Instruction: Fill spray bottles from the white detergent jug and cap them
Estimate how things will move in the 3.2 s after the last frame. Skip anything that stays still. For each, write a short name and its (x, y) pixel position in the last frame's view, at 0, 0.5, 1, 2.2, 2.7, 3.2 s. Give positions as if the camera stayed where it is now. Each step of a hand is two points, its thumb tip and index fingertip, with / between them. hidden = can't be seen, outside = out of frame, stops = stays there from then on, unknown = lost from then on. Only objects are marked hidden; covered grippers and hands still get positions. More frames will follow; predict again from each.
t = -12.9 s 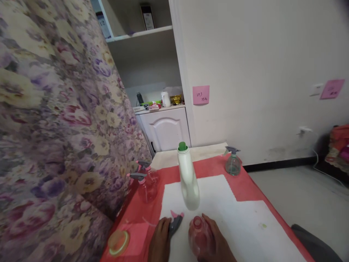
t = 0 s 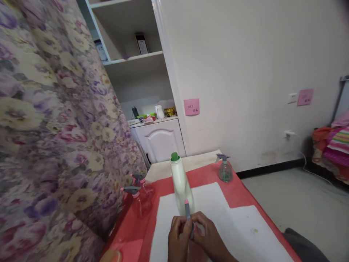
left hand: (192, 219)/(191, 227) (192, 218)/(191, 226) (192, 218)/(191, 226) (194, 229)/(193, 221) (194, 232)/(192, 221) (196, 235)/(194, 221)
right hand: (188, 228)/(190, 228) (188, 227)/(192, 226) (187, 229)/(190, 225) (191, 260)/(194, 224) stops

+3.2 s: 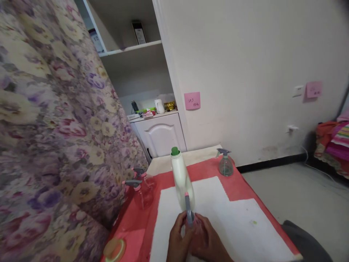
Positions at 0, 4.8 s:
pink spray bottle body: (197, 235) (140, 213)
grey and pink spray head: (189, 209) (126, 199)
green spray bottle body: (226, 167) (234, 162)
grey and green spray head: (224, 151) (239, 147)
right hand: (192, 250)/(193, 216) (233, 164)/(240, 156)

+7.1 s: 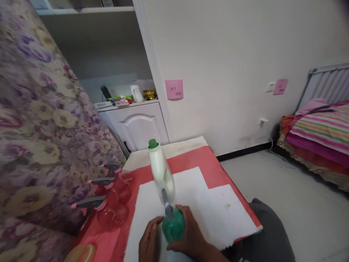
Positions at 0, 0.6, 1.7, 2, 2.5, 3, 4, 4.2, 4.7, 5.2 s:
grey and green spray head: (167, 204) (170, 207) (167, 208) (167, 208) (166, 209) (167, 207) (166, 209) (166, 210) (167, 209) (139, 210)
left hand: (157, 224)/(162, 220) (174, 216)/(173, 209) (173, 219)/(171, 207) (173, 217)/(170, 212) (174, 216)/(168, 210) (174, 216)/(169, 208) (174, 217)/(170, 212) (174, 219)/(171, 209) (172, 218)/(169, 211) (151, 217)/(148, 206)
right hand: (168, 256)/(177, 208) (173, 244)/(178, 210) (174, 245)/(176, 210) (174, 244)/(176, 210) (174, 244)/(176, 210) (174, 244)/(176, 210) (175, 243)/(176, 211) (175, 243)/(177, 210) (175, 244)/(177, 210) (172, 248)/(177, 211)

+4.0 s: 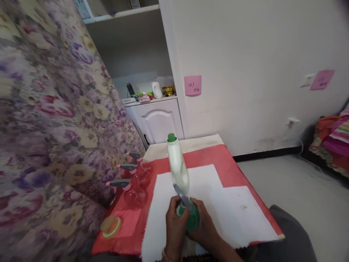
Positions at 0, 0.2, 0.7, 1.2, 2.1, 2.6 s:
grey and green spray head: (182, 197) (183, 198) (183, 197) (160, 193) (164, 200) (171, 197)
left hand: (189, 205)/(186, 200) (190, 207)/(186, 197) (188, 206)/(185, 199) (171, 200)/(168, 191) (172, 206)/(170, 191) (162, 209)/(168, 195)

